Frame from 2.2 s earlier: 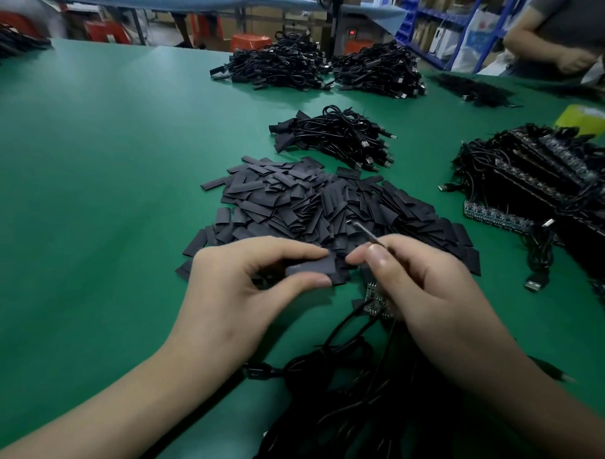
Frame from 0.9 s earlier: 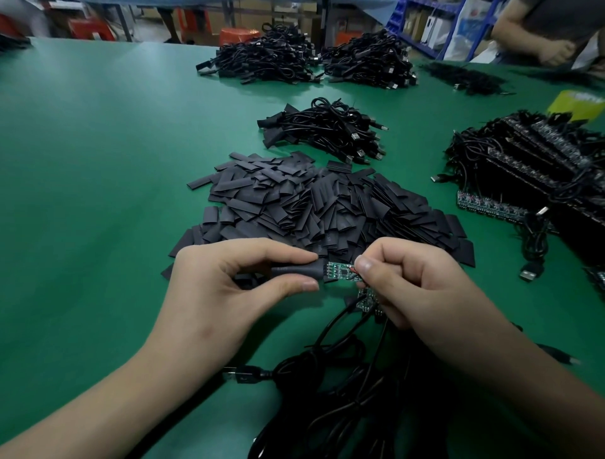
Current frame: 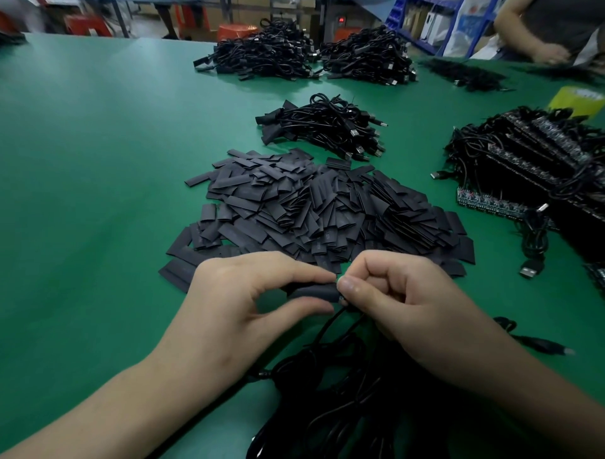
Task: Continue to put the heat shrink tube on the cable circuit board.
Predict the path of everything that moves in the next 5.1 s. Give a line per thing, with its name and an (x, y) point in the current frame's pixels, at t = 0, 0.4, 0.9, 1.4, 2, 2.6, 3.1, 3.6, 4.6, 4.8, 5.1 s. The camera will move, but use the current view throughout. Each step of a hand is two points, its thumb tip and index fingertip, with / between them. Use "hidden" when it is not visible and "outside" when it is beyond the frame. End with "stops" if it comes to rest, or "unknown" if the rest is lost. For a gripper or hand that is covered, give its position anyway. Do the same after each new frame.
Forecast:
black heat shrink tube: (313, 292) (302, 273) (307, 270) (306, 242) (305, 248) (315, 265) (298, 238) (309, 250) (320, 267) (320, 269) (306, 251)
black cable with circuit board: (338, 287) (332, 272) (335, 271) (323, 266) (322, 273) (332, 290) (319, 267) (324, 272) (340, 293) (340, 296) (330, 288)
left hand: (334, 303)/(336, 278) (323, 286)/(321, 261) (320, 278)/(322, 254) (320, 260)/(293, 200) (331, 284)/(308, 219) (340, 299)/(317, 242) (318, 273)/(292, 206) (327, 276)/(301, 221) (339, 298)/(319, 246) (341, 299)/(320, 246) (325, 275)/(304, 231)
right hand: (337, 280)/(340, 301) (346, 277)/(345, 277) (345, 273)/(347, 271) (337, 272)/(339, 274) (345, 277)/(331, 280) (343, 278)/(334, 269) (334, 283)/(321, 266) (340, 284)/(326, 267) (347, 278)/(339, 277) (347, 284)/(340, 285) (342, 290)/(341, 292)

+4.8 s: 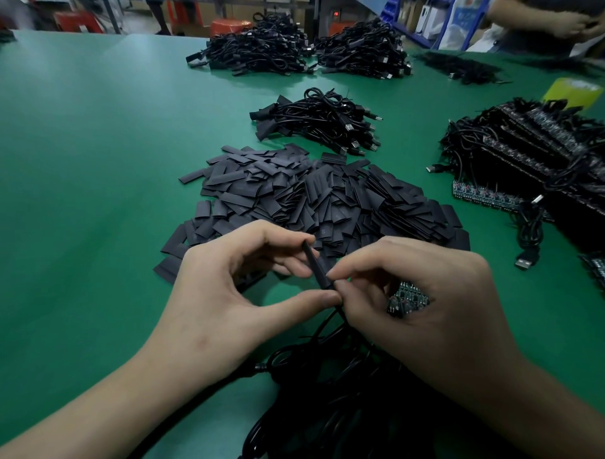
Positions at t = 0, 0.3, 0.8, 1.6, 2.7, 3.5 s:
black heat shrink tube: (316, 264) (301, 246) (401, 61) (258, 111) (258, 111) hidden
black cable with circuit board: (333, 289) (325, 282) (447, 101) (285, 90) (288, 82) (288, 82)
circuit board strip with cables: (405, 298) (405, 298) (405, 298) (405, 298) (347, 269) (342, 291)
black cable with circuit board: hidden hidden (341, 276) (344, 278) (308, 273) (309, 286)
left hand: (336, 293)/(315, 241) (320, 270)/(298, 226) (352, 301)/(329, 287) (341, 314)/(343, 308) (332, 292)/(311, 314) (322, 274)/(282, 319)
right hand: (342, 279)/(336, 280) (338, 284)/(337, 286) (454, 130)/(429, 146) (282, 73)/(284, 71) (307, 278)/(318, 263) (315, 291)/(318, 298)

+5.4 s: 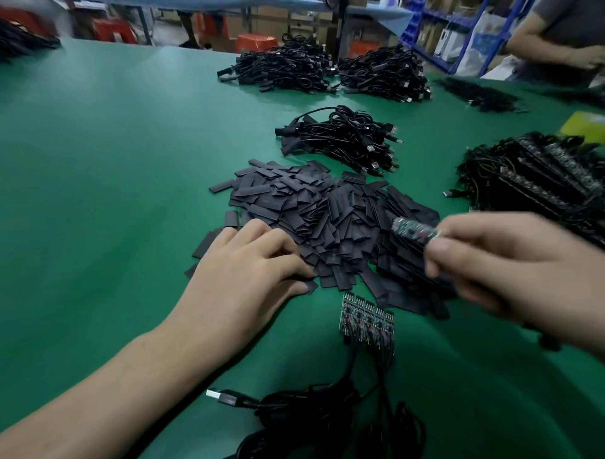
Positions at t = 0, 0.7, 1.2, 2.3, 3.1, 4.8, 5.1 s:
black cable with circuit board: (414, 231) (375, 251) (376, 252) (362, 304) (362, 312) (365, 298) (364, 299)
black heat shrink tube: hidden (329, 283) (318, 271) (327, 294) (337, 312) hidden hidden
left hand: (313, 289)/(312, 277) (350, 304)/(345, 269) (331, 281)/(332, 257) (337, 303)/(341, 281) (349, 317)/(354, 297) unknown
right hand: (423, 234)/(428, 269) (346, 291)/(346, 311) (379, 266)/(364, 291) (372, 307)/(400, 342) (356, 313)/(374, 340) (373, 300)/(360, 306) (365, 300)/(353, 305)

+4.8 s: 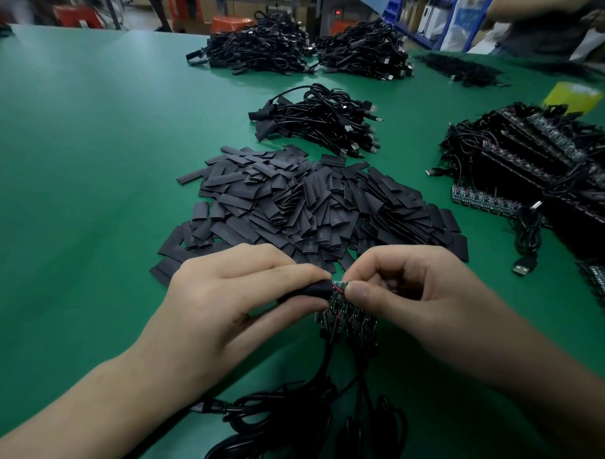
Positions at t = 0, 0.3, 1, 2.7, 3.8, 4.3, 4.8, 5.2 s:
black cable with circuit board: (339, 289) (337, 291) (342, 281) (329, 280) (323, 284) (326, 288) (334, 304) (339, 320)
black heat shrink tube: hidden hidden (310, 275) (310, 254) (314, 255) (312, 260) (320, 274) (325, 284)
right hand: (347, 290)/(334, 297) (338, 291)/(327, 297) (344, 289)/(337, 299) (330, 297)/(319, 274) (334, 281)/(326, 276) (334, 286)/(322, 275) (336, 284)/(331, 285) (341, 291)/(338, 298)

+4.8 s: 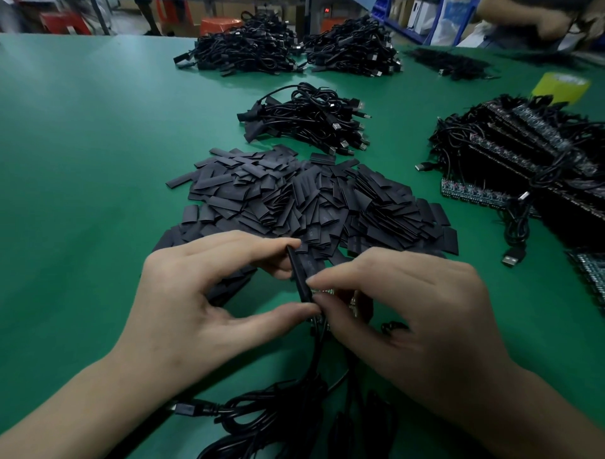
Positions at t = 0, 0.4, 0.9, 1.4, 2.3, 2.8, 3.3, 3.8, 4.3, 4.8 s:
circuit board strip with cables: (326, 310) (326, 310) (326, 310) (326, 310) (332, 308) (324, 280) (320, 291) (327, 308) (316, 322) (316, 322)
black cable with circuit board: (310, 302) (315, 318) (291, 263) (353, 95) (254, 77) hidden hidden hidden hidden hidden
black heat shrink tube: (299, 273) (304, 282) (254, 228) (290, 91) (216, 101) hidden hidden hidden hidden hidden
black cable with circuit board: hidden hidden (311, 305) (311, 305) (318, 301) (293, 276) (295, 287) (269, 261) (369, 128) (315, 244)
left hand: (317, 307)/(298, 248) (322, 313)/(306, 249) (275, 251)/(264, 216) (289, 257)/(276, 251) (326, 320)/(323, 291) (300, 284)/(299, 289) (299, 287)/(300, 299) (275, 257)/(276, 270) (236, 218)/(257, 224) (258, 264)/(269, 253)
right hand: (321, 282)/(316, 283) (327, 288)/(325, 296) (323, 291)/(332, 293) (364, 103)/(368, 108) (328, 252)/(326, 255) (299, 279)/(306, 286) (302, 291)/(301, 297) (299, 308)/(302, 310) (370, 169)/(347, 205) (317, 254)/(336, 283)

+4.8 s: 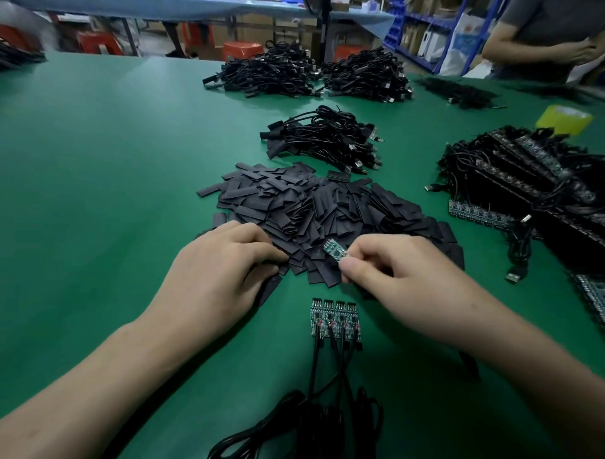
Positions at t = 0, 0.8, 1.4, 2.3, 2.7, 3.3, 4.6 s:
black cable with circuit board: (336, 251) (334, 249) (339, 259) (332, 273) (334, 278) (335, 294) (329, 271)
black heat shrink tube: hidden (320, 269) (318, 279) (302, 267) (306, 273) (313, 294) (315, 253)
left hand: (281, 267)/(291, 258) (317, 267)/(320, 262) (322, 290)/(318, 258) (313, 272)/(308, 255) (308, 282)/(310, 268) (328, 302)/(329, 290) (318, 267)/(312, 228)
right hand: (337, 260)/(352, 287) (332, 263)/(326, 286) (333, 275)/(332, 289) (345, 268)/(348, 303) (342, 276)/(348, 311) (333, 287)/(337, 319) (335, 274)/(338, 282)

